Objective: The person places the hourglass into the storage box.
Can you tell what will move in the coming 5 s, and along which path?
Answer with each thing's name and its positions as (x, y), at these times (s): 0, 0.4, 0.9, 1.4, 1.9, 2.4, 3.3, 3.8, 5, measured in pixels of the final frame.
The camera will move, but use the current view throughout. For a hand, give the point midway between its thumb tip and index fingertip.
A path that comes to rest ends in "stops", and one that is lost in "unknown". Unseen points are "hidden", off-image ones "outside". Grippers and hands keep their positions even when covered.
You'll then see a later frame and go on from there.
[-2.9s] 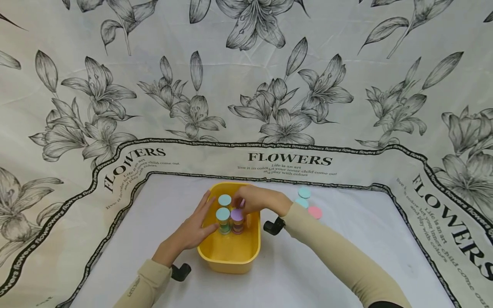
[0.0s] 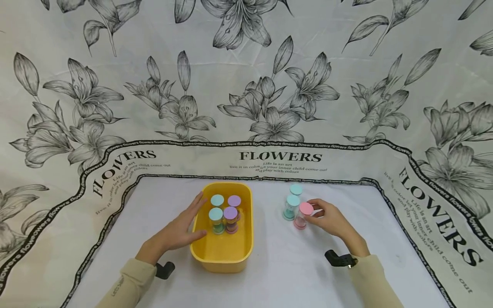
pink hourglass: (303, 215) (302, 215) (295, 219) (283, 205) (262, 198) (240, 203) (214, 223) (213, 231) (214, 235)
right hand: (312, 209) (310, 211) (302, 211) (290, 199) (268, 192) (245, 199) (221, 223) (222, 227) (220, 231)

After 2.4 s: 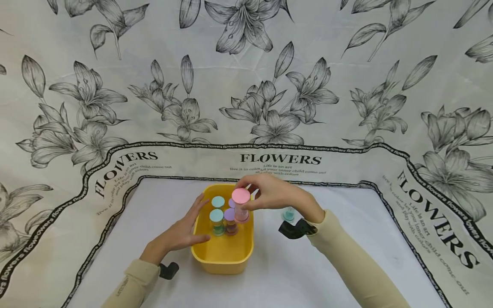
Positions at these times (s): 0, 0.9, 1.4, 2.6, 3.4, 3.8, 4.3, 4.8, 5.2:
pink hourglass: (241, 204) (215, 224) (214, 232) stops
right hand: (246, 200) (223, 224) (223, 228) (221, 232) (238, 203) (269, 187) (299, 183) (308, 188) (307, 191)

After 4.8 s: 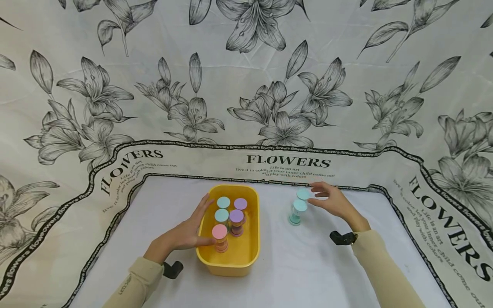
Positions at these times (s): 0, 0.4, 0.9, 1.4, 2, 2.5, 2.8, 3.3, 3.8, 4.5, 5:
teal hourglass: (302, 196) (302, 196) (302, 196) (306, 193) (297, 179) (270, 183) (255, 194) (239, 214) (233, 231) (234, 238) (235, 234)
right hand: (316, 191) (314, 194) (310, 194) (315, 189) (305, 175) (280, 181) (263, 190) (248, 209) (243, 228) (243, 236) (244, 232)

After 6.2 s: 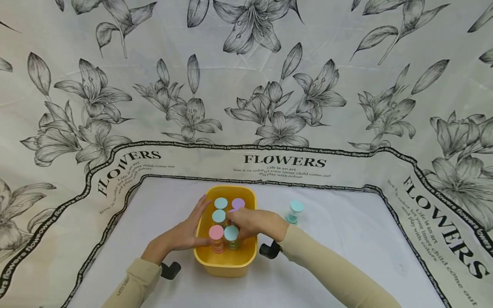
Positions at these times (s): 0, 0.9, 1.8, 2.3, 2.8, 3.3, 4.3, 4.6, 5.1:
teal hourglass: (294, 211) (294, 211) (294, 211) (297, 219) (288, 218) (279, 202) (245, 232) (237, 243) (230, 252)
right hand: (240, 234) (248, 214) (303, 203) (301, 208) (291, 204) (277, 191) (246, 216) (241, 231) (236, 241)

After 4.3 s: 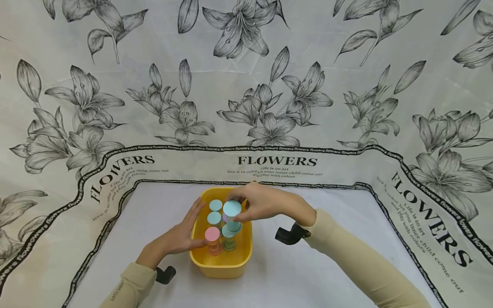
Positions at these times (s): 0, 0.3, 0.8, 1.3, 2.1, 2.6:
teal hourglass: (232, 216) (226, 229) (222, 241) (225, 247) stops
right hand: (239, 212) (234, 227) (230, 237) (233, 245) stops

